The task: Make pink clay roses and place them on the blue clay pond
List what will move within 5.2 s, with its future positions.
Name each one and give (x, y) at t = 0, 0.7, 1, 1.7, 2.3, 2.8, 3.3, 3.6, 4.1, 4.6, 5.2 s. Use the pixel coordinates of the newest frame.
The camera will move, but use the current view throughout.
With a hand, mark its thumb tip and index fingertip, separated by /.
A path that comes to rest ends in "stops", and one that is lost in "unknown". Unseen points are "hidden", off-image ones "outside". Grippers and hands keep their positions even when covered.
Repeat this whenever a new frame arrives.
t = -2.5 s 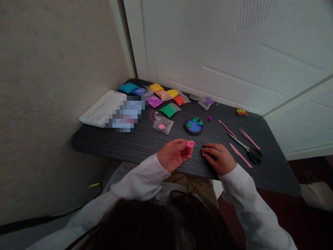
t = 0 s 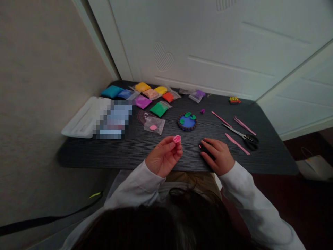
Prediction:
pink clay rose: (177, 140) (185, 152) (195, 181) (199, 175) (169, 134) stops
left hand: (176, 145)/(175, 139) (185, 159)/(180, 149) (193, 186)/(189, 174) (195, 184)/(197, 173) (167, 139)/(167, 133) stops
right hand: (203, 155)/(201, 143) (206, 158)/(204, 151) (198, 186)/(200, 176) (204, 186)/(204, 175) (203, 149)/(198, 144) (204, 149)/(199, 142) (202, 160)/(199, 147) stops

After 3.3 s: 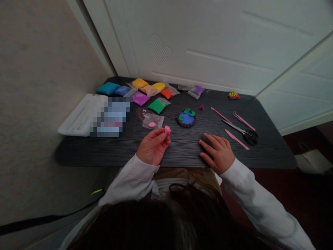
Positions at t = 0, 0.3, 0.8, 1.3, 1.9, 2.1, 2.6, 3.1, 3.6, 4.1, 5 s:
right hand: (201, 156)/(199, 143) (202, 156)/(200, 142) (202, 156)/(199, 143) (200, 155)/(199, 143) (200, 154)/(198, 142) (203, 153)/(199, 142) (202, 153)/(198, 143) (203, 153)/(199, 143) (203, 153)/(199, 143) (209, 144)/(204, 138) (199, 141)/(199, 142)

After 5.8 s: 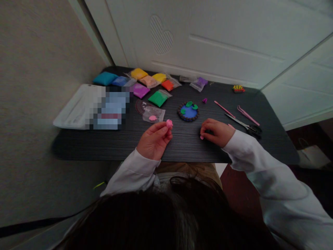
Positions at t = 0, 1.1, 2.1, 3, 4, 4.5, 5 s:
pink clay rose: (169, 124) (186, 137) (188, 136) (196, 168) (195, 174) (187, 163) (192, 163)
small pink clay petal piece: (202, 138) (196, 140) (194, 139) (208, 160) (208, 165) (199, 154) (202, 157)
left hand: (168, 129)/(167, 123) (184, 141)/(182, 134) (187, 141)/(184, 135) (192, 172)/(193, 157) (186, 178)/(191, 163) (184, 165)/(186, 151) (190, 166)/(192, 151)
right hand: (203, 135)/(202, 138) (200, 139)/(196, 134) (194, 157)/(197, 148) (214, 161)/(212, 163) (210, 164)/(214, 173) (202, 159)/(206, 163) (203, 160)/(208, 166)

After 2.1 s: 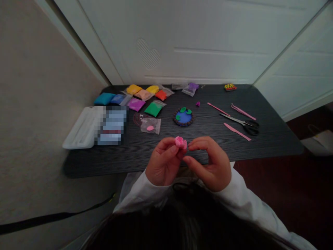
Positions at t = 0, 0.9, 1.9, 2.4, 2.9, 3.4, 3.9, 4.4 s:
pink clay rose: (180, 142) (185, 173) (184, 178) (177, 168) (183, 168) (183, 166) (180, 165) (183, 162)
small pink clay petal piece: (185, 144) (193, 163) (190, 168) (185, 159) (187, 162) (187, 161) stops
left hand: (178, 147)/(176, 142) (183, 176)/(181, 162) (176, 183)/(180, 168) (174, 171)/(176, 157) (181, 171)/(182, 156) (181, 169)/(182, 157) (178, 168)/(180, 155) (180, 165)/(181, 158)
right hand: (187, 161)/(189, 153) (199, 164)/(199, 166) (192, 167)/(197, 175) (188, 163)/(194, 166) (188, 164)/(194, 169) (188, 162)/(194, 166) stops

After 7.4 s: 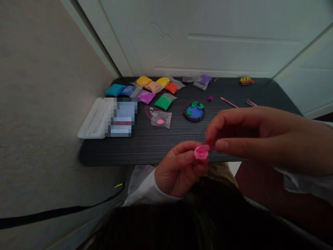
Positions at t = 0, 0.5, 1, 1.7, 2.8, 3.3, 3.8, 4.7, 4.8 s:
pink clay rose: (201, 153) (207, 157) (207, 161) (204, 153) (212, 171) (215, 176) (215, 169) (219, 169) (216, 167)
left hand: (195, 154)/(198, 150) (200, 158)/(203, 150) (200, 160)/(203, 149) (199, 154)/(200, 153) (205, 176)/(207, 163) (208, 182)/(211, 173) (205, 176)/(213, 169) (207, 177)/(211, 168) (209, 172)/(208, 162)
right hand: (217, 151)/(208, 149) (214, 160)/(211, 157) (213, 159)/(212, 158) (221, 159)/(211, 151) (217, 181)/(212, 166) (214, 181)/(215, 171) (238, 185)/(235, 178) (230, 180)/(229, 167) (228, 179)/(230, 160)

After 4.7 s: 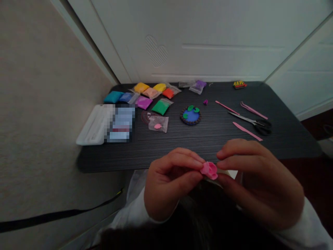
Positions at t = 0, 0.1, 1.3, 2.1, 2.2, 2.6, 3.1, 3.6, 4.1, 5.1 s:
pink clay rose: (209, 170) (207, 168) (209, 169) (210, 139) (211, 139) (208, 143) (205, 143) (197, 130) (205, 136) (207, 137)
black-handled scissors: (253, 122) (253, 122) (253, 122) (252, 122) (253, 122) (254, 122) (261, 129) (253, 154) (238, 159) (237, 157)
left hand: (200, 179)/(202, 169) (201, 173)/(199, 164) (205, 171)/(204, 164) (203, 145)/(205, 137) (203, 145)/(205, 138) (204, 146)/(204, 139) (201, 146)/(202, 141) (192, 135)/(194, 131) (199, 140)/(200, 135) (202, 142)/(202, 136)
right hand: (221, 180)/(218, 167) (220, 180)/(219, 161) (208, 178)/(210, 167) (264, 130)/(257, 122) (265, 131)/(259, 123) (260, 131)/(258, 124) (276, 133)/(267, 126) (256, 169)/(251, 151) (243, 176)/(236, 158) (244, 172)/(237, 157)

